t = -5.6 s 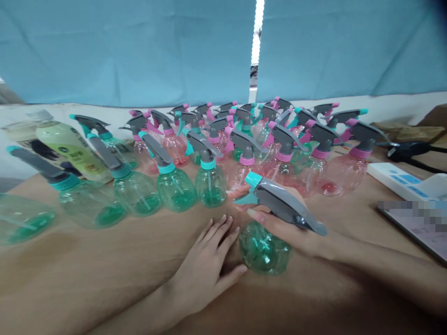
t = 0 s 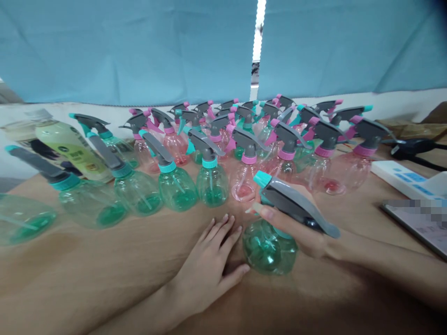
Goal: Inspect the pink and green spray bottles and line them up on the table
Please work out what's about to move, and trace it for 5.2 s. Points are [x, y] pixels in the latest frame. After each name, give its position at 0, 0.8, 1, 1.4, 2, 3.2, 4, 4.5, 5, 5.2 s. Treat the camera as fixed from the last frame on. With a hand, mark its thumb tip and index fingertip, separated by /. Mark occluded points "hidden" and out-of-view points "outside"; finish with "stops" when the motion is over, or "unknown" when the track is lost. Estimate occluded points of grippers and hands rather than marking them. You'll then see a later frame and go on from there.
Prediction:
green spray bottle: [270, 239] [271, 240] [273, 241] [278, 244] [280, 244] [286, 248] [290, 253] [285, 254] [254, 276] [213, 290]
left hand: [247, 268]/[241, 230] [248, 268]/[241, 230] [248, 267]/[243, 231] [247, 266]/[242, 229] [248, 266]/[241, 230] [248, 265]/[241, 230] [246, 263]/[241, 228] [246, 264]/[241, 229] [249, 278]/[239, 230] [239, 293]/[223, 234]
right hand: [256, 208]/[259, 216] [253, 215]/[237, 199] [253, 216]/[240, 199] [253, 217]/[243, 198] [252, 215]/[244, 200] [254, 211]/[256, 206] [254, 210]/[244, 192] [251, 211]/[246, 197] [240, 217]/[231, 199] [207, 232]/[202, 213]

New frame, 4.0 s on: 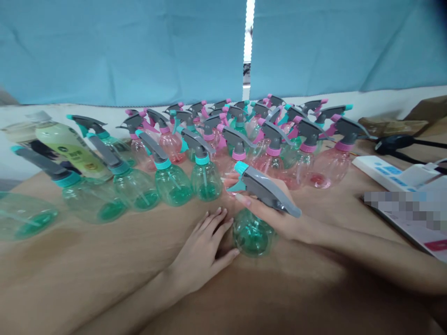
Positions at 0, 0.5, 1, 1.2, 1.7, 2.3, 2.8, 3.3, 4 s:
green spray bottle: [254, 224] [253, 225] [244, 230] [226, 238] [99, 299] [21, 272] [48, 225] [61, 215] [62, 210]
green spray bottle: [92, 196] [92, 196] [92, 196] [92, 196] [92, 196] [92, 196] [92, 196] [93, 209] [103, 282]
left hand: [237, 251]/[233, 220] [237, 251]/[232, 221] [238, 263]/[230, 221] [229, 275]/[214, 224] [109, 322]/[64, 290] outside [36, 235]/[10, 223] [51, 223]/[24, 212] unknown
right hand: [238, 200]/[230, 185] [236, 201]/[232, 189] [225, 206]/[218, 191] [196, 219]/[192, 203] outside outside [24, 188]/[31, 157] [42, 193]/[54, 170] [22, 285]/[41, 222]

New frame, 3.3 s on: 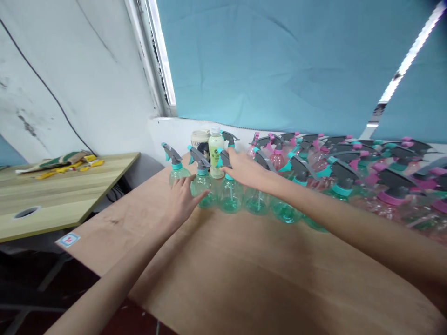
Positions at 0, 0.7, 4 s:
green spray bottle: [230, 190] [263, 250] [444, 311]
pink spray bottle: [377, 210] [377, 210] [428, 212]
right hand: [225, 169]/[227, 156] [266, 226]/[260, 189] unknown

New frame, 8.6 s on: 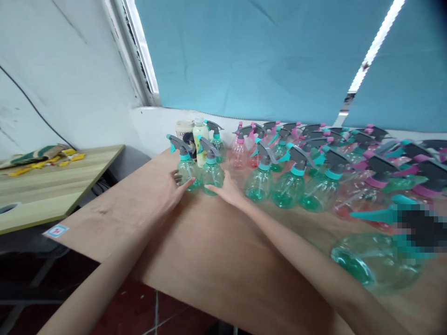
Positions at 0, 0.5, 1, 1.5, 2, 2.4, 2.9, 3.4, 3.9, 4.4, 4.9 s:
green spray bottle: [377, 259] [377, 259] [377, 259] [376, 247] [382, 238] [383, 235] [378, 231] [376, 232] [377, 232] [381, 232] [382, 232]
left hand: [187, 174]/[184, 170] [190, 189]/[170, 174] [297, 251]/[293, 231] [383, 283]/[358, 225] [336, 264]/[331, 218] [332, 257]/[335, 215] [332, 255]/[327, 222] [334, 256]/[327, 222] [334, 256]/[328, 222] [331, 254]/[326, 222] [331, 253]/[325, 222]
right hand: [208, 186]/[221, 171] [236, 234]/[242, 199] outside [399, 225]/[381, 196] [379, 208]/[376, 205] [384, 205]/[387, 210] [375, 207]/[360, 196] [371, 210]/[353, 193] [373, 208]/[356, 194] [380, 203]/[382, 210] [380, 206]/[364, 197]

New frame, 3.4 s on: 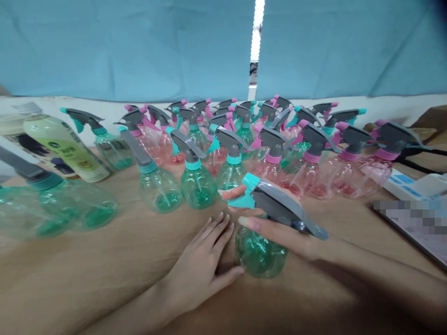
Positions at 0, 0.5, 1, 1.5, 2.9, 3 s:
right hand: [242, 226]/[231, 200] [242, 224]/[231, 202] [246, 216]/[253, 223] [247, 220]/[237, 207] unknown

